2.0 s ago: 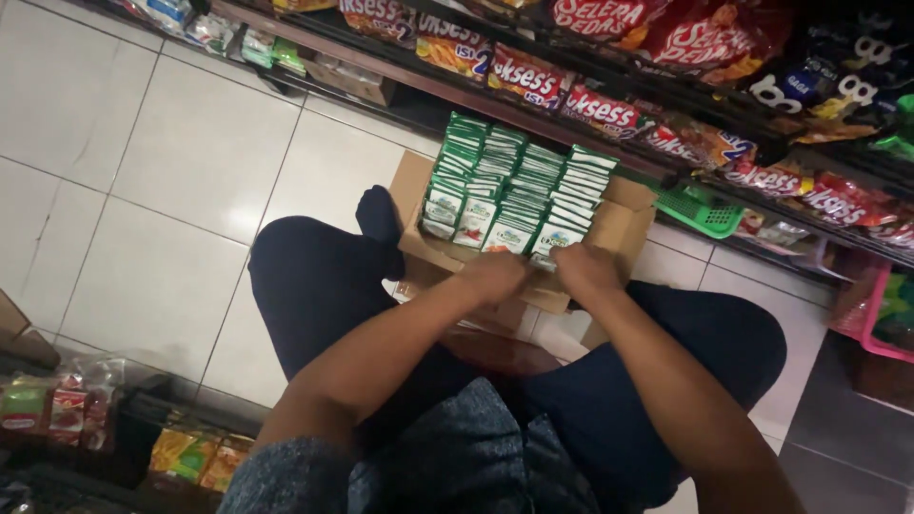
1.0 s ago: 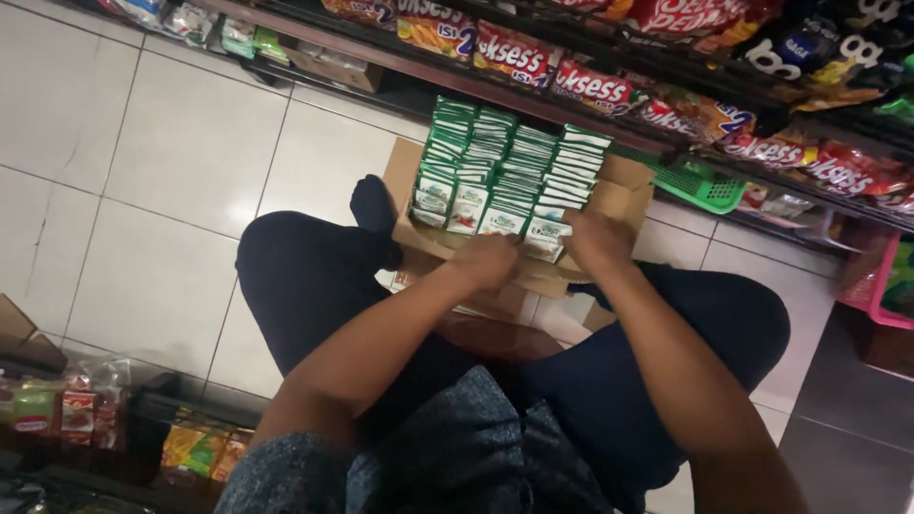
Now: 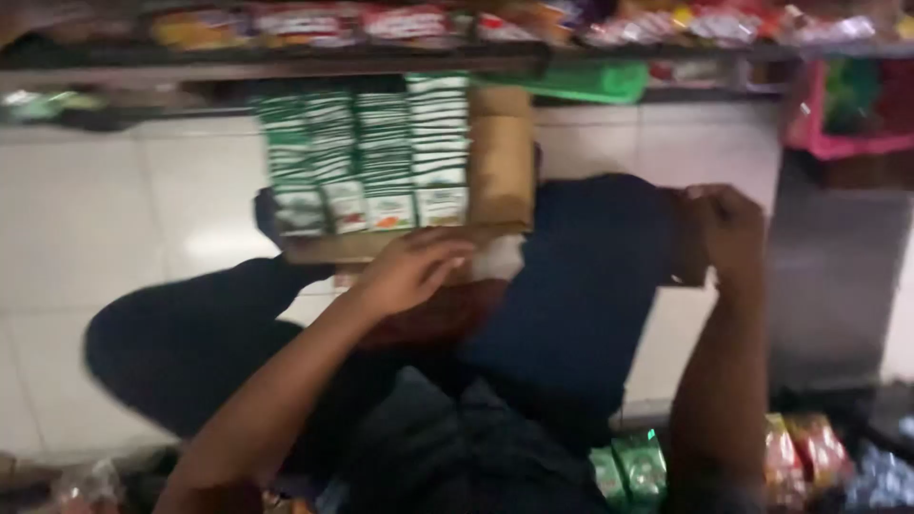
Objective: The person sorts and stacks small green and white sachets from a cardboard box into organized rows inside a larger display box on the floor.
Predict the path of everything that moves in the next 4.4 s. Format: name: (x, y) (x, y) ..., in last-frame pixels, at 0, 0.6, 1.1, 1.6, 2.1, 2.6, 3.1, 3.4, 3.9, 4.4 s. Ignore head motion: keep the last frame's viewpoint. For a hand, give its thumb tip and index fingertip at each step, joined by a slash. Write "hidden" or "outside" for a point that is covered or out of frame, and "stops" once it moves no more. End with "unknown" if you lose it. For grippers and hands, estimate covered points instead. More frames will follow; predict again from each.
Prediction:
green and white sachet: hidden hidden hidden hidden hidden hidden (555, 168) (410, 225) (424, 208) (377, 192)
green and white sachet: hidden hidden hidden hidden hidden hidden (616, 250) (468, 261) (472, 209) (460, 202)
green and white sachet: hidden hidden hidden hidden hidden hidden hidden hidden (384, 191) (363, 162)
left hand: (459, 269)/(479, 253) (677, 215)/(676, 184) (675, 199)/(671, 177) (661, 207)/(660, 183) (666, 212)/(666, 188) (665, 203)/(668, 178) (452, 192)/(533, 179) (408, 254)/(431, 229) (422, 238)/(411, 205) (391, 213)/(389, 195)
right hand: (688, 197)/(691, 194) (601, 246)/(603, 236) (591, 237)/(595, 231) (604, 240)/(609, 238) (617, 226)/(621, 228) (684, 260)/(683, 263) (608, 180)/(640, 182) (469, 235)/(443, 233) (454, 226)/(462, 181) (468, 198)/(471, 178)

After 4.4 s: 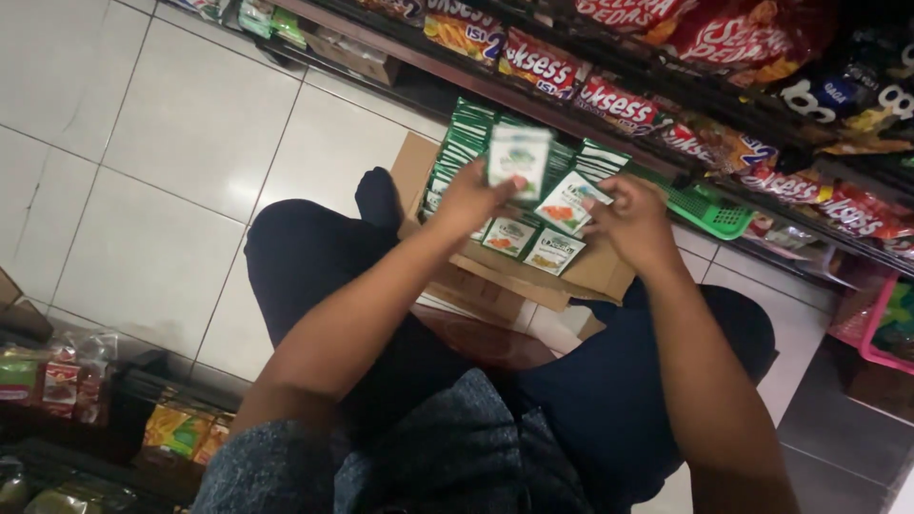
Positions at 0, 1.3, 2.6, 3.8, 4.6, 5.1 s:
green and white sachet: (517, 163) (505, 142) (525, 154) (516, 136) (517, 136) (527, 143)
green and white sachet: (573, 204) (515, 234) hidden hidden hidden hidden
green and white sachet: (521, 134) (505, 107) (526, 120) (518, 235) hidden hidden
left hand: (522, 183)/(521, 171) (513, 153)/(511, 145) (527, 168)/(525, 155) (516, 150)/(515, 144) (519, 149)/(518, 143) (522, 162)/(520, 159)
right hand: (584, 203)/(591, 190) (514, 257)/(506, 250) (590, 175)/(592, 175) (535, 256)/(529, 249) (527, 251)/(527, 251) (535, 255)/(537, 258)

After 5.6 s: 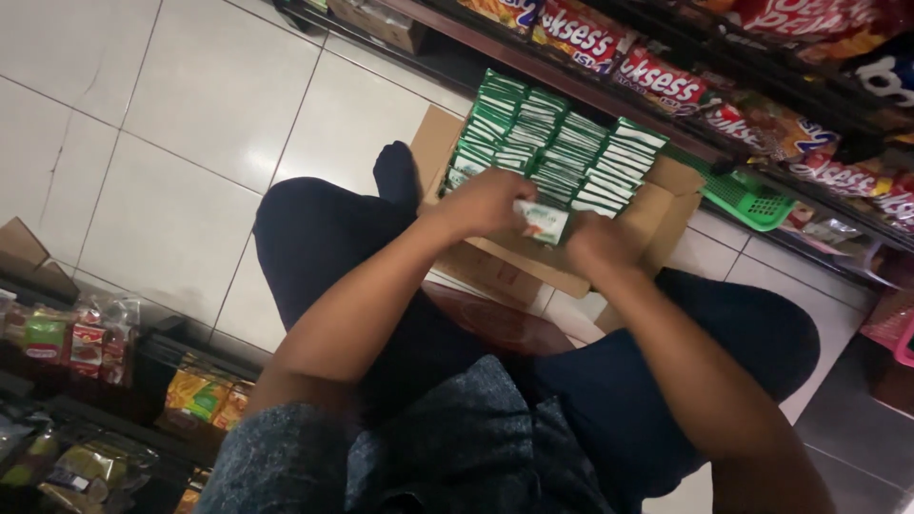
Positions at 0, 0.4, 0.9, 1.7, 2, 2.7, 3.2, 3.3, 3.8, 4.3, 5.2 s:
left hand: (527, 232)/(531, 208) (513, 228)/(513, 224) (512, 225)/(513, 224) (526, 232)/(524, 229) (524, 227)/(531, 222) (536, 213)/(542, 203) (530, 216)/(534, 205) (527, 218)/(525, 212) (524, 207)/(523, 210) (521, 211)/(523, 211) (525, 207)/(535, 193)
right hand: (572, 233)/(574, 229) (577, 238)/(573, 225) (569, 244)/(574, 227) (567, 239)/(573, 221) (566, 237)/(572, 220) (564, 237)/(568, 226) (565, 233)/(562, 226) (565, 233)/(564, 229) (560, 241)/(558, 233) (555, 244)/(559, 229) (563, 231)/(564, 203)

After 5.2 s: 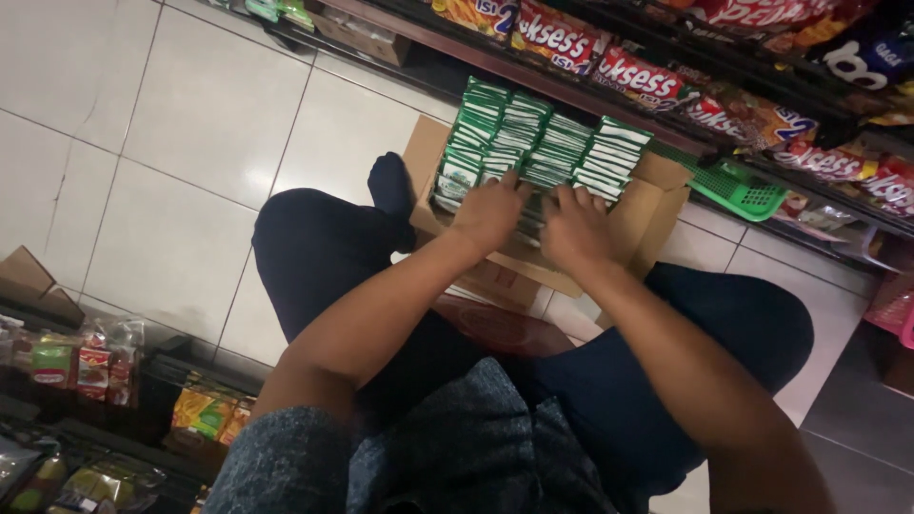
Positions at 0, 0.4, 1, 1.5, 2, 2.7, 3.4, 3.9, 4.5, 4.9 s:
left hand: (509, 207)/(518, 192) (508, 210)/(520, 192) (511, 248)/(502, 217) (514, 205)/(524, 184) (513, 206)/(531, 190) (521, 206)/(541, 191) (527, 255)/(529, 217) (519, 258)/(532, 218) (514, 201)/(514, 180) (513, 199)/(528, 193)
right hand: (548, 228)/(547, 201) (544, 232)/(542, 216) (551, 217)/(549, 184) (549, 222)/(545, 196) (581, 213)/(575, 194) (581, 227)/(573, 224) (565, 236)/(563, 228) (551, 215)/(551, 171) (541, 213)/(540, 191) (550, 213)/(541, 195)

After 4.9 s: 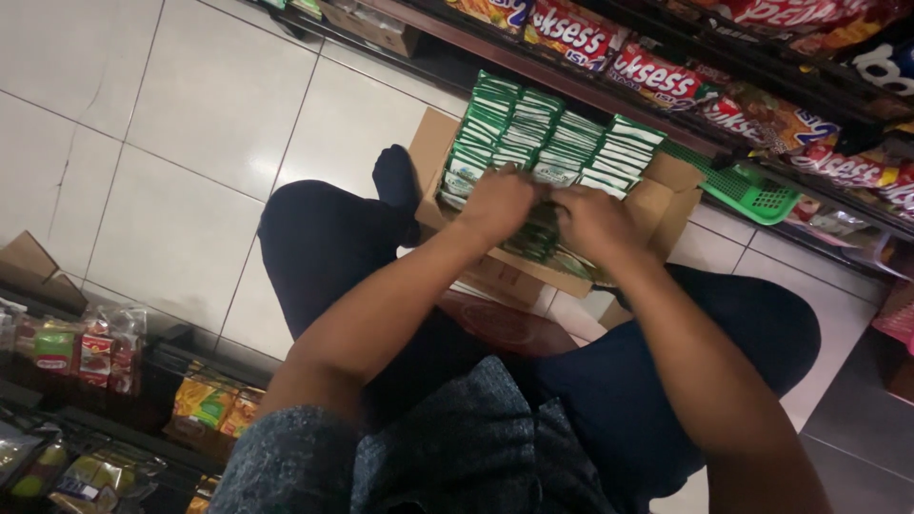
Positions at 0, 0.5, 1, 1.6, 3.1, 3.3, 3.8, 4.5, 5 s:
left hand: (524, 197)/(540, 192) (523, 195)/(530, 195) (529, 206)/(539, 199) (527, 206)/(537, 195) (516, 261)/(547, 192) (522, 224)/(543, 187) (537, 231)/(534, 220) (523, 237)/(529, 233) (520, 244)/(522, 240)
right hand: (561, 213)/(553, 195) (589, 212)/(585, 211) (568, 243)/(569, 235) (563, 241)/(566, 234) (574, 190)/(580, 154) (581, 191)/(589, 158) (596, 188)/(600, 179) (563, 243)/(568, 225) (571, 247)/(568, 231)

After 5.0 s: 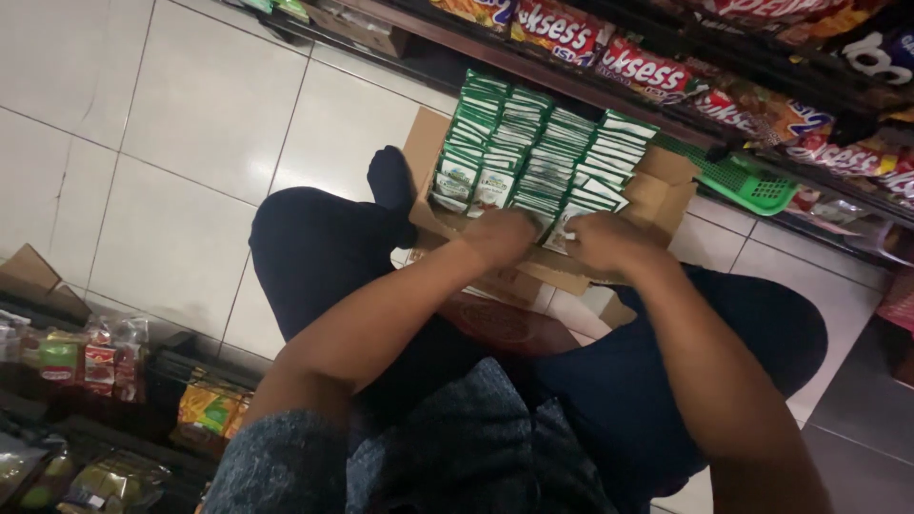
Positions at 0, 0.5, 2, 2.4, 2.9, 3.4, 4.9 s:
left hand: (518, 244)/(520, 241) (517, 266)/(520, 253) (524, 275)/(518, 256) (515, 270)/(517, 254) (522, 264)/(523, 247) (518, 267)/(522, 248) (469, 212)/(462, 210)
right hand: (568, 245)/(565, 229) (561, 249)/(561, 240) (601, 181)/(587, 176) (598, 181)/(587, 175) (587, 188)/(573, 169) (572, 203)/(560, 168) (576, 194)/(564, 169)

